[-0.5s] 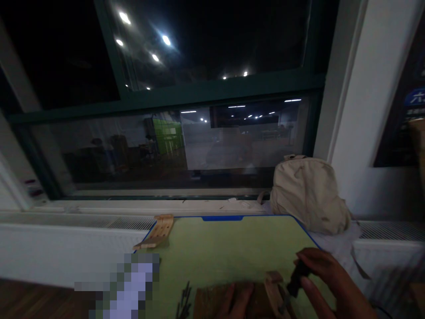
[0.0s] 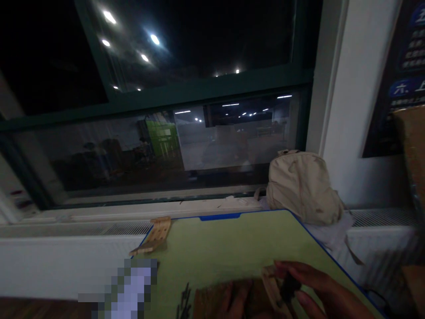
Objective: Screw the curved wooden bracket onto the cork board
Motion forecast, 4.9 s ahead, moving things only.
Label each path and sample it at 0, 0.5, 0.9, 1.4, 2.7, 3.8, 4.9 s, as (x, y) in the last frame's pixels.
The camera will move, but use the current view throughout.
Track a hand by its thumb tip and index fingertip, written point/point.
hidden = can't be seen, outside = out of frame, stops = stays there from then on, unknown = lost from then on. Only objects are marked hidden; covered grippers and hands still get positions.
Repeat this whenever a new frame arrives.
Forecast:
small black-handled screwdriver: (292, 275) (292, 275) (296, 283) (293, 290) (289, 284) stops

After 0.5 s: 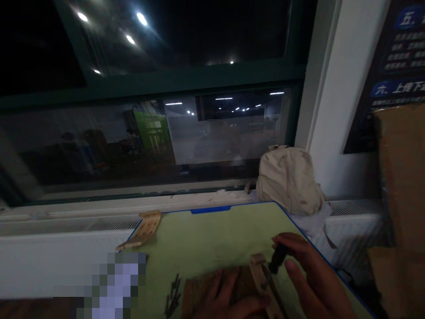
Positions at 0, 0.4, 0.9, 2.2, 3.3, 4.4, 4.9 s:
small black-handled screwdriver: (277, 261) (280, 267) (277, 273) (274, 268) (278, 269) (277, 267) (276, 266)
left hand: outside/(266, 315) outside outside outside outside unknown
right hand: (285, 256)/(277, 244) (280, 262)/(282, 250) (283, 275)/(282, 261) (287, 265)/(278, 253) (285, 267)/(285, 256) (290, 265)/(287, 255) (291, 276)/(285, 252)

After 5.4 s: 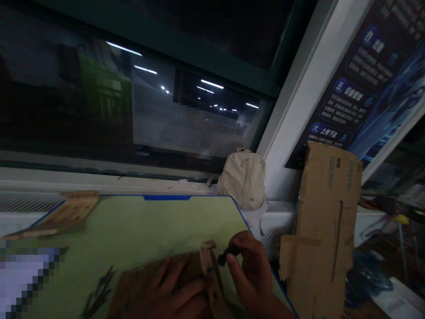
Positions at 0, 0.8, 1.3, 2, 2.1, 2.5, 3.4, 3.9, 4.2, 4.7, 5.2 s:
small black-handled screwdriver: (226, 256) (223, 255) (224, 250) (223, 250) (226, 249) (226, 246) (225, 249) (226, 251) (228, 249) (226, 251) (223, 251)
left hand: (184, 315)/(212, 302) outside/(216, 308) outside/(213, 303) outside/(214, 300) outside/(213, 301) outside/(212, 299) outside/(220, 308) outside/(217, 306) outside/(217, 306) outside/(214, 304) outside/(215, 303)
right hand: (234, 256)/(234, 245) (237, 252)/(232, 239) (237, 250)/(235, 241) (234, 245)/(235, 236) (232, 243)/(239, 237) (234, 242)/(234, 234) (231, 248)/(228, 234) (228, 255)/(230, 238) (226, 252)/(234, 237) (227, 251)/(230, 235) (231, 247)/(229, 236)

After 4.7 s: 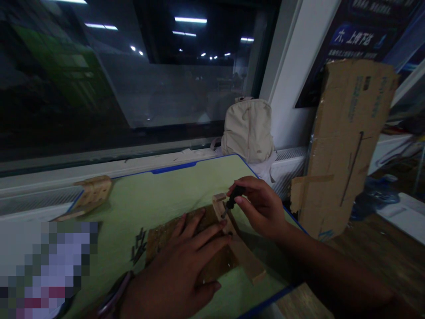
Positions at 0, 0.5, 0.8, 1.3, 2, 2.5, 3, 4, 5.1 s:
right hand: (235, 199)/(234, 185) (238, 195)/(232, 186) (237, 199)/(238, 187) (237, 200)/(244, 188) (244, 199)/(238, 186) (241, 207)/(236, 192) (234, 209)/(236, 195) (236, 203)/(239, 194) (236, 204)/(239, 194)

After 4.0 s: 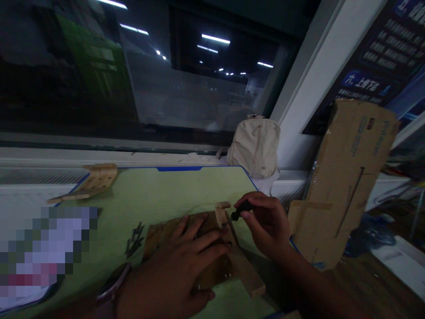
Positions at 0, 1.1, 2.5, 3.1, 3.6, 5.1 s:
left hand: (204, 293)/(231, 248) (204, 296)/(232, 248) (204, 294)/(232, 249) (206, 298)/(232, 249) (216, 305)/(233, 250) (216, 305)/(233, 249)
right hand: (242, 212)/(249, 203) (242, 213)/(249, 203) (250, 213)/(243, 200) (254, 217)/(248, 207) (254, 214)/(247, 203) (242, 212)/(248, 207)

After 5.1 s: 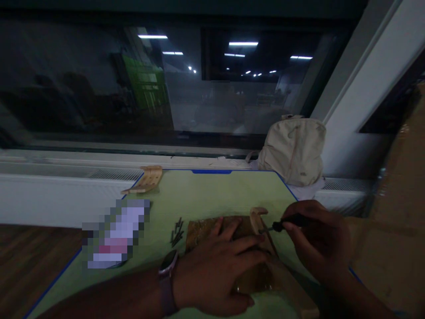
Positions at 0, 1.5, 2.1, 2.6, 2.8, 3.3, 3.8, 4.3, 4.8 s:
small black-handled screwdriver: (286, 223) (278, 217) stops
right hand: (283, 222)/(292, 216) (288, 217)/(285, 204) (291, 216)/(294, 206) (289, 223)/(291, 211) (283, 222)/(292, 210) (288, 219)/(295, 210) (287, 222)/(290, 210) (290, 224)/(285, 211) (290, 225)/(287, 211)

